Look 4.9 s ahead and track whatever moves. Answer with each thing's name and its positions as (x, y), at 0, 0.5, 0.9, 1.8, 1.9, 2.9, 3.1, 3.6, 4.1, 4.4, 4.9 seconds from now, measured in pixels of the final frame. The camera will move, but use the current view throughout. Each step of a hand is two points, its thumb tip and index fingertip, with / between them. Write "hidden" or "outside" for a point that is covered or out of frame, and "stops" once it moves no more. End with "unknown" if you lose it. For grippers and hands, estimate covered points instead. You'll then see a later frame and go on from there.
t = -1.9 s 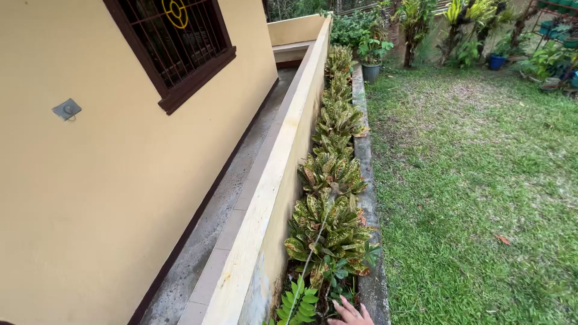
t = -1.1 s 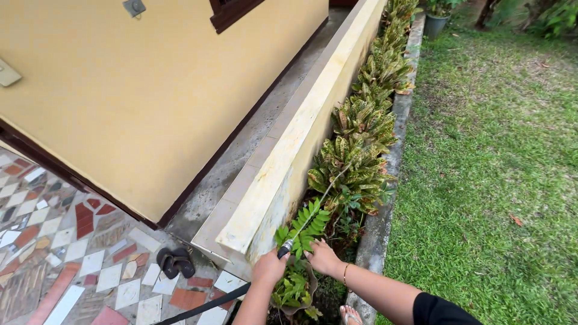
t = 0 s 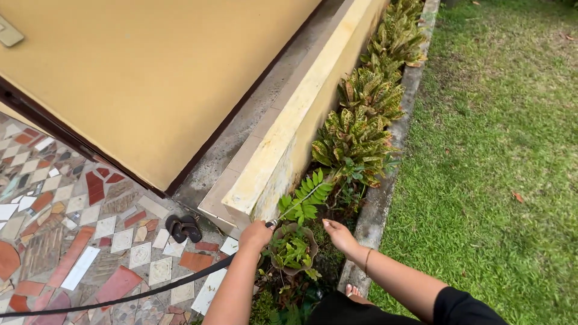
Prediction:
black garden hose with metal nozzle: (269, 225) (254, 205) (241, 175) (226, 110) (226, 106) (217, 70) (215, 67) (226, 88) (229, 93) (230, 99) (246, 113)
left hand: (272, 227)/(264, 225) (257, 208)/(252, 204) (243, 179)/(238, 174) (228, 112)/(222, 108) (226, 109)/(222, 103) (218, 78)/(214, 71) (217, 75)/(213, 69) (226, 91)/(222, 88) (229, 95)/(225, 95) (229, 104)/(225, 101) (246, 120)/(243, 114)
right hand: (325, 222)/(323, 221) (348, 206)/(348, 207) (322, 180)/(323, 179) (286, 145)/(285, 142) (286, 143)/(285, 141) (286, 129)/(286, 131) (286, 127)/(287, 129) (285, 122)/(286, 125) (280, 123)/(282, 126) (274, 120)/(276, 120) (266, 117)/(266, 111)

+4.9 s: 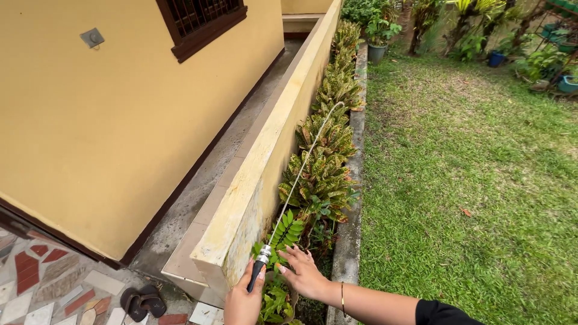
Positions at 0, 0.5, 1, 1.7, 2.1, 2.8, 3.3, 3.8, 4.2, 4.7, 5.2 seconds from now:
black garden hose with metal nozzle: (259, 265) (259, 272) (257, 290) (259, 289) (258, 293) (261, 298) (260, 297) (257, 303) (259, 310) (262, 290) (259, 285)
left hand: (260, 279)/(254, 263) (261, 283)/(253, 269) (258, 302)/(250, 290) (260, 300)/(251, 290) (260, 301)/(250, 293) (261, 308)/(256, 296) (261, 305)/(255, 295) (257, 309)/(252, 299) (260, 316)/(253, 309) (262, 302)/(257, 287) (260, 296)/(253, 282)
right hand: (282, 270)/(279, 252) (285, 271)/(282, 254) (288, 276)/(285, 260) (290, 277)/(286, 262) (290, 279)/(286, 263) (291, 281)/(288, 266) (293, 282)/(290, 267) stops

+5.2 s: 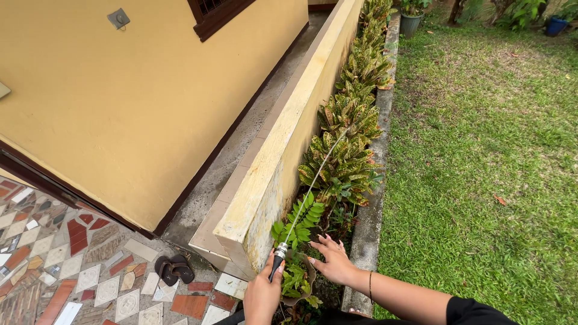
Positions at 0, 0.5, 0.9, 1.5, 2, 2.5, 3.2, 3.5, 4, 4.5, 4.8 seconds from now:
black garden hose with metal nozzle: (278, 259) (277, 258) (277, 256) (286, 238) (287, 225) (293, 207) (280, 225) (278, 231) stops
left hand: (278, 270)/(272, 257) (279, 268)/(273, 256) (279, 266)/(273, 253) (287, 248)/(281, 234) (288, 233)/(281, 237) (292, 214)/(284, 221) (281, 231)/(274, 240) (278, 239)/(271, 247) stops
right hand: (311, 260)/(312, 243) (312, 255)/(313, 236) (312, 243)/(313, 223) (317, 226)/(322, 204) (326, 225)/(329, 203) (300, 207)/(291, 218) (286, 222)/(280, 233) (283, 229)/(276, 240) stops

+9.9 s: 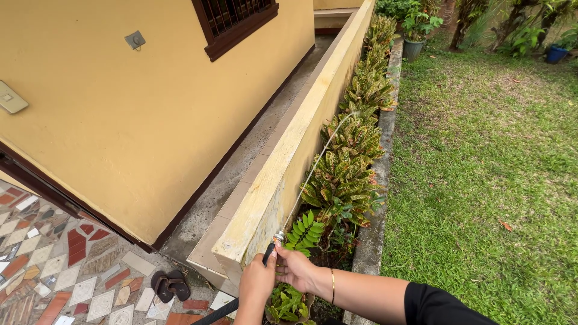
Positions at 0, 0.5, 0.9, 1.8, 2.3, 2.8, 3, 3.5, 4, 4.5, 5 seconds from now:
black garden hose with metal nozzle: (272, 246) (271, 249) (271, 264) stops
left hand: (271, 256)/(267, 266) (271, 257)/(266, 268) (270, 271)/(264, 284) stops
right hand: (278, 246)/(270, 256) (278, 247)/(270, 259) (275, 262)/(267, 276) (278, 268)/(269, 278) stops

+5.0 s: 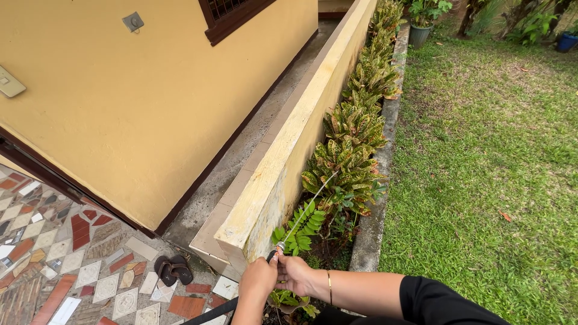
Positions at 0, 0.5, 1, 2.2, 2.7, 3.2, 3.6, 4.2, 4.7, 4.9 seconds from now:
black garden hose with metal nozzle: (275, 252) (273, 253) (273, 254) (264, 271) (260, 268) (270, 270) (273, 271) (274, 273) (278, 261) (278, 261)
left hand: (272, 259)/(267, 273) (272, 260)/(267, 273) (271, 262)/(266, 274) (264, 277)/(260, 290) (262, 272)/(258, 288) (268, 273)/(261, 285) (273, 274)/(265, 287) (274, 275)/(269, 287) (278, 267)/(271, 262) (278, 266)/(270, 261)
right hand: (278, 256)/(269, 265) (278, 257)/(269, 266) (278, 258)/(269, 266) (284, 275)/(274, 287) (301, 276)/(301, 284) (349, 215)/(344, 219) (370, 202)/(362, 203) (370, 199)/(363, 200) (362, 207)/(356, 208) (338, 229)/(333, 231)

